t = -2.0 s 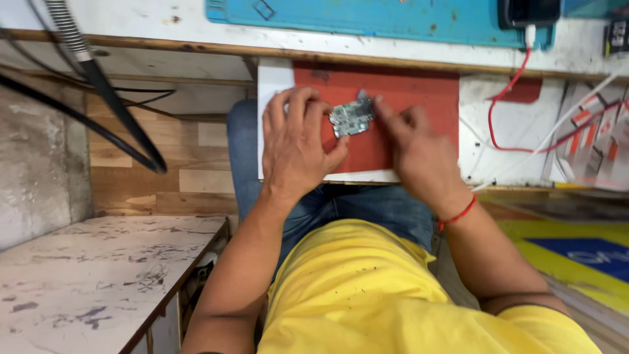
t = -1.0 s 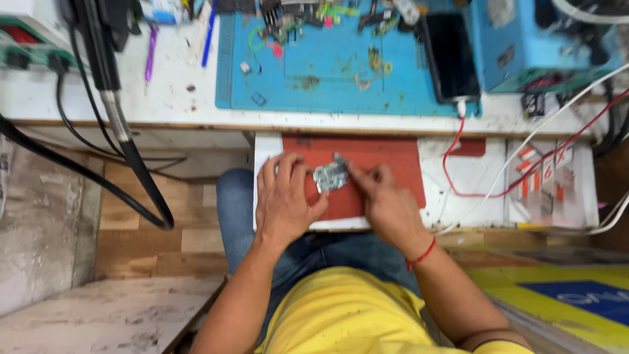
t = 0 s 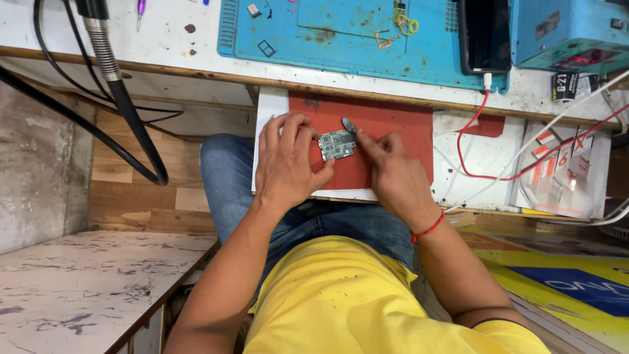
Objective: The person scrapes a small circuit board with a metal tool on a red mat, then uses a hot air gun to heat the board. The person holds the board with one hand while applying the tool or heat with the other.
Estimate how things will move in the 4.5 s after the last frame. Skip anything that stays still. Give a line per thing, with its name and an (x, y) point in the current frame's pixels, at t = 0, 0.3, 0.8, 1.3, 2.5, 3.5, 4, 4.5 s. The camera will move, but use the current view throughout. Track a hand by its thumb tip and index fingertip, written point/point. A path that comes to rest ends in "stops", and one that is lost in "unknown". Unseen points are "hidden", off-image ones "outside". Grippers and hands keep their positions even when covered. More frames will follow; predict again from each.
small grey-tipped scraping tool: (351, 127) (340, 149) (330, 143) (335, 152) (337, 143) (320, 143) (352, 127) (360, 133)
right hand: (375, 169)/(355, 140) (372, 172)/(351, 141) (362, 175)/(341, 146) (374, 176)/(352, 147) (369, 174)/(346, 145) (365, 173)/(333, 146) (386, 167)/(359, 138) (384, 180)/(364, 148)

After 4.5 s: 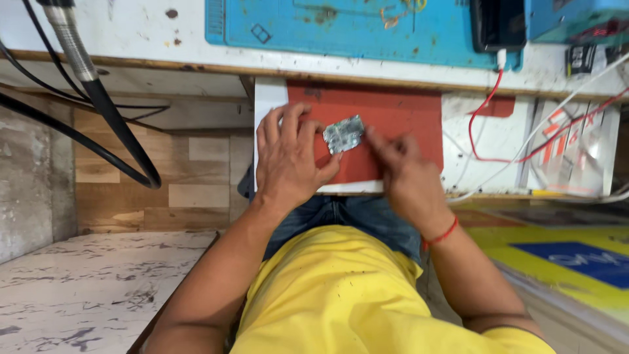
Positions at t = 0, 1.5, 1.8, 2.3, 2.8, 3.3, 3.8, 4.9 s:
small grey-tipped scraping tool: (358, 125) (356, 119) (345, 138) (354, 131) (352, 137) (336, 156) (336, 150) (351, 124)
right hand: (385, 174)/(362, 141) (384, 161)/(361, 134) (380, 169)/(353, 137) (391, 170)/(369, 141) (391, 164)/(363, 136) (382, 187)/(343, 152) (379, 180)/(347, 149) (385, 169)/(363, 130)

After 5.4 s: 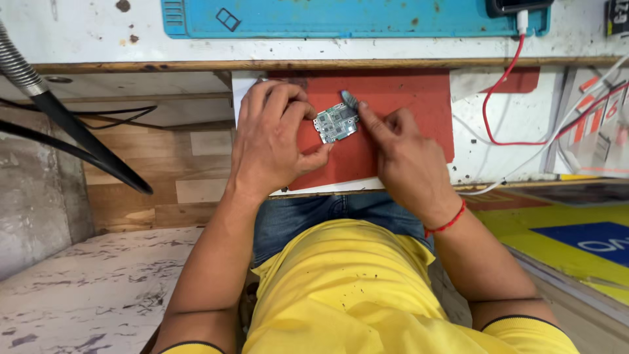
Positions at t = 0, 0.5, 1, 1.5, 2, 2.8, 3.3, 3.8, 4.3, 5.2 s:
small grey-tipped scraping tool: (352, 101) (345, 98) (344, 124) (337, 113) (333, 124) (342, 104) (349, 125) (331, 135) (336, 138) (331, 122)
left hand: (327, 145)/(311, 115) (326, 144)/(309, 114) (325, 145)/(308, 113) (327, 149)/(311, 113) (330, 145)/(309, 113) (329, 146)/(310, 116) (334, 143)/(312, 110) (332, 145)/(314, 113) (331, 149)/(314, 113) outside/(530, 300)
right hand: (387, 144)/(361, 108) (383, 144)/(356, 111) (380, 160)/(348, 122) (380, 157)/(351, 127) (382, 154)/(347, 123) (385, 152)/(356, 114) (380, 147)/(348, 112) (381, 165)/(346, 136) (380, 169)/(343, 130) (366, 156)/(347, 128)

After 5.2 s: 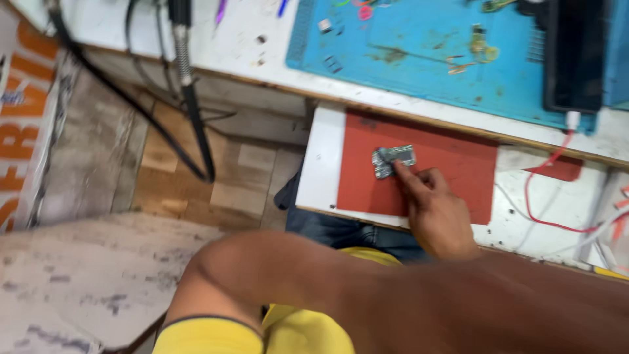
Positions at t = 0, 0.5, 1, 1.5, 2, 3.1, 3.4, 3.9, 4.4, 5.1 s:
small grey-tipped scraping tool: (388, 157) (394, 160) (395, 161) (417, 153) (402, 154) (390, 166) (407, 162) (396, 176) (397, 166) (397, 161)
left hand: outside/(571, 315) (510, 345)/(521, 251) (406, 191)/(392, 141) (384, 183)/(375, 154) (382, 184)/(370, 157) (383, 183)/(376, 154) (385, 180)/(377, 153) (385, 181)/(381, 150) (381, 181)/(370, 156) (381, 182)/(372, 156)
right hand: (413, 194)/(401, 166) (414, 195)/(404, 167) (424, 199)/(406, 167) (432, 193)/(420, 161) (429, 196)/(412, 164) (424, 205)/(400, 171) (435, 201)/(415, 165) (426, 203)/(406, 173) stops

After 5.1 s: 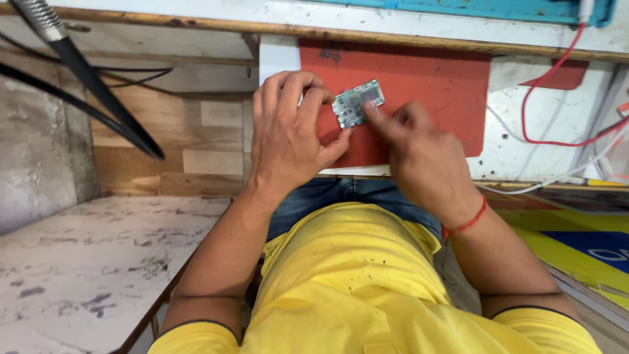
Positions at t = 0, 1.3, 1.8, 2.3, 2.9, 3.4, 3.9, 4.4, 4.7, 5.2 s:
small green circuit board: (358, 103) (351, 101) (352, 103) (348, 105) (354, 102) (350, 104) (342, 111) (352, 102) stops
small grey-tipped scraping tool: (358, 102) (374, 78) (368, 74) (362, 77) (340, 118) (365, 96) (349, 84) (333, 97) (341, 117) (339, 117)
left hand: (343, 131)/(326, 102) (338, 130)/(324, 97) (342, 128)/(326, 96) (340, 131)/(325, 99) (337, 133)/(323, 100) (339, 132)/(323, 99) (335, 134)/(320, 100) (339, 135)/(318, 92) (337, 134)/(322, 99) (338, 133)/(322, 100)
right hand: (398, 141)/(367, 110) (408, 128)/(384, 93) (402, 123)/(378, 85) (398, 126)/(373, 86) (391, 151)/(354, 118) (405, 135)/(375, 102) (388, 127)/(365, 96) (382, 146)/(351, 110) (390, 156)/(359, 124) (389, 148)/(352, 114)

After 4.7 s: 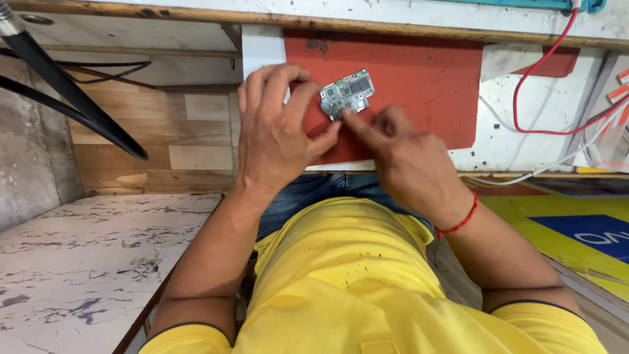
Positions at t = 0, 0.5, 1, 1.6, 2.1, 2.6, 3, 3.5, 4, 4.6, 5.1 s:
small green circuit board: (347, 93) (351, 94) (349, 89) (341, 101) (340, 100) (335, 102) (335, 101) (334, 98) (336, 94) stops
small grey-tipped scraping tool: (336, 110) (334, 110) (342, 103) (355, 75) (345, 85) (341, 99) (344, 74) (345, 73) (347, 67) (342, 95) (354, 93)
right hand: (387, 149)/(355, 117) (386, 141)/(348, 107) (397, 144)/(361, 113) (388, 138)/(358, 100) (378, 128)/(347, 87) (380, 135)/(344, 93) (378, 131)/(348, 90) (381, 131)/(351, 95) (386, 119)/(358, 85) (387, 130)/(357, 92) (407, 110)/(369, 93)

